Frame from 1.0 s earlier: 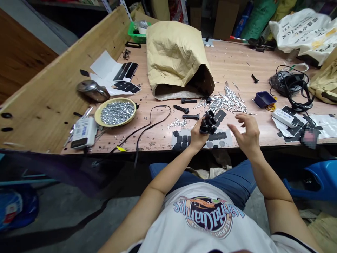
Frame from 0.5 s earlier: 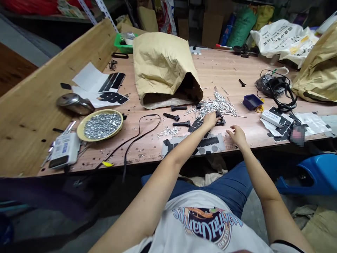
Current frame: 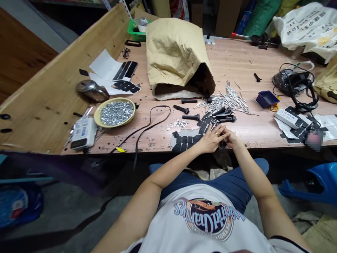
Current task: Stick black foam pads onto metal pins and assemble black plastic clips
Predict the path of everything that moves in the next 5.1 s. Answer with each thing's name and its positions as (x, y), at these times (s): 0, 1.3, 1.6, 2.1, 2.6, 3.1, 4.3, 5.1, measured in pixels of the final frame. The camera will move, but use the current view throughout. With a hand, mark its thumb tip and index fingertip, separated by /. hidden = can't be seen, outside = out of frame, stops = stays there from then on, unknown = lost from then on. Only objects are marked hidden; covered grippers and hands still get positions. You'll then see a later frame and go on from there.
black clip with metal pin: (223, 143) (210, 144) (211, 149) (212, 151) (212, 149) (212, 151) (211, 149) (215, 148)
left hand: (217, 143)/(229, 134) (202, 134)/(198, 126) (203, 136)/(200, 125) (204, 137)/(202, 125) (207, 139)/(205, 125) (205, 138)/(203, 122) (206, 137)/(201, 120) (197, 132)/(198, 123)
right hand: (218, 126)/(216, 128) (206, 144)/(202, 142) (207, 146)/(203, 146) (208, 147)/(204, 147) (210, 151)/(206, 148) (210, 150)/(206, 148) (208, 148)/(205, 146) (220, 148)/(216, 144)

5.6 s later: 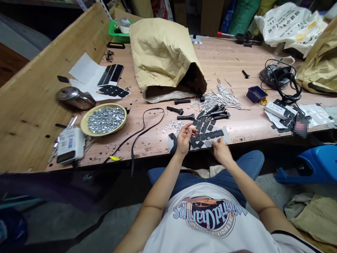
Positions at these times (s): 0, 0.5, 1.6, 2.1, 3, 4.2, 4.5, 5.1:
black clip with metal pin: hidden hidden (210, 120) (196, 128) (202, 135) (227, 138) (227, 138) hidden
left hand: (190, 129)/(192, 124) (190, 129)/(191, 125) (182, 124)/(184, 124) (186, 122)/(184, 124) (196, 130)/(192, 121) (195, 130)/(192, 123) (193, 129)/(190, 122) (191, 130)/(190, 126)
right hand: (216, 144)/(212, 141) (209, 147)/(205, 145) (209, 124)/(206, 124) (195, 131)/(192, 131) (199, 134)/(201, 138) (218, 139)/(214, 138) (218, 138)/(215, 137) (205, 144)/(200, 142)

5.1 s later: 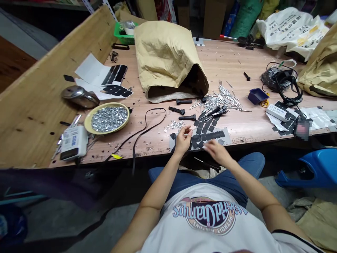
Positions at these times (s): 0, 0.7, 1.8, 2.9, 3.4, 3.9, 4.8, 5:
black clip with metal pin: hidden (208, 118) (193, 129) (202, 137) (204, 139) (228, 136) (221, 141) (214, 144)
left hand: (191, 130)/(191, 127) (181, 127)/(183, 128) (188, 124)/(185, 125) (198, 133)/(198, 133) (200, 133)/(200, 134) (196, 129)/(196, 127) (189, 128)/(191, 131) (192, 131)/(193, 133)
right hand: (205, 145)/(201, 143) (208, 121)/(203, 121) (191, 130)/(189, 132) (198, 135)/(200, 140) (201, 140)/(203, 141) (223, 138)/(220, 138) (218, 141)/(215, 142) (211, 145)/(207, 145)

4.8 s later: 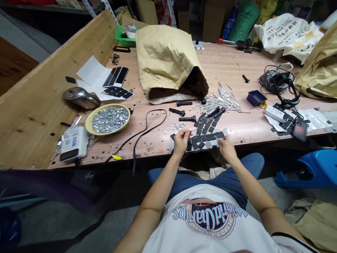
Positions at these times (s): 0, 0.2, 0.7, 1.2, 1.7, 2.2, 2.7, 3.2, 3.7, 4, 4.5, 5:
black clip with metal pin: (221, 142) (214, 145) (208, 146) hidden hidden hidden hidden hidden hidden hidden hidden hidden
black clip with metal pin: hidden hidden hidden hidden (215, 111) (197, 135) (198, 136) (199, 138) (202, 140) (221, 141) stops
left hand: (190, 129)/(192, 132) (192, 132)/(193, 134) (206, 141)/(204, 143) (177, 130)/(178, 131) (189, 132)/(189, 135) (191, 128)/(190, 128) (191, 128)/(190, 130) (193, 132)/(187, 125) (196, 134)/(193, 127) (201, 136)/(196, 127) (187, 128)/(183, 124) (185, 128)/(182, 125)
right hand: (218, 142)/(214, 143) (211, 146)/(207, 146) (207, 146)/(203, 147) (212, 127)/(209, 126) (216, 115)/(213, 117) (196, 137)/(194, 138) (197, 137)/(195, 139) (194, 139)/(199, 141) (199, 140)/(197, 142) (219, 143)/(215, 139) (217, 146)/(212, 143) (224, 141)/(220, 138)

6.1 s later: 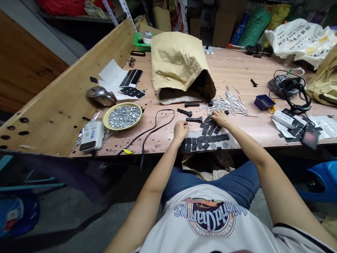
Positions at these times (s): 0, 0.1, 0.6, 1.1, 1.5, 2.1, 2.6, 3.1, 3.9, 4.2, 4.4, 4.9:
black clip with metal pin: (219, 115) (219, 117) (204, 132) (205, 133) (205, 134) (208, 136) (208, 139) (213, 147) (198, 153) (211, 150) (210, 147) (232, 146)
left hand: (187, 126)/(187, 126) (189, 125)/(189, 125) (196, 124)/(195, 124) (198, 129)/(199, 128) (199, 128)/(196, 125) (197, 127)/(197, 123) (202, 130)/(199, 125) (208, 136)/(205, 130) (187, 130)/(186, 124) (186, 129)/(185, 126) (200, 134)/(200, 136) (193, 132)/(194, 134)
right hand: (212, 118)/(211, 120) (214, 119)/(211, 120) (202, 132)/(199, 132) (203, 135)/(201, 134) (204, 136)/(201, 136) (205, 135)/(206, 141) (204, 137)/(206, 143) (213, 153)/(208, 144) (200, 157)/(195, 150) (211, 154)/(206, 146) (213, 151)/(209, 143) (226, 149)/(223, 143)

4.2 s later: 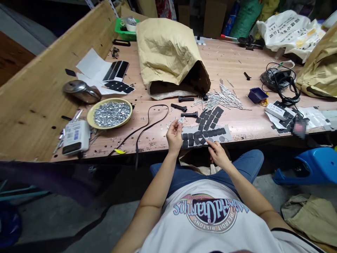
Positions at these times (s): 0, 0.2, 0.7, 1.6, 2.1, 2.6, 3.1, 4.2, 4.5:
black clip with metal pin: (209, 143) (208, 141) (228, 139) hidden hidden hidden hidden hidden hidden
black plastic clip: (190, 115) (190, 115) (190, 115) (190, 115) (190, 115) (185, 108) (170, 102) (179, 116) (180, 116)
black plastic clip: (179, 108) (179, 108) (179, 108) (179, 108) (179, 108) (176, 106) (168, 100) (175, 113) (176, 114)
black plastic clip: (186, 99) (186, 99) (186, 99) (186, 99) (186, 99) (186, 99) (179, 96) (179, 110) (180, 111)
left hand: (181, 124)/(180, 121) (196, 128)/(197, 131) (190, 126)/(190, 128) (180, 125)/(181, 125) (172, 120)/(174, 120) (183, 110)/(186, 108) (175, 99)/(173, 100) (188, 114)/(183, 114) (187, 117)/(185, 118)
right hand: (208, 147)/(203, 141) (210, 145)/(206, 137) (222, 142)/(219, 136) (204, 110)/(204, 111) (190, 104)/(189, 105) (200, 95)/(198, 96) (183, 102)/(182, 102) (191, 116)/(186, 115) (207, 95)/(207, 94)

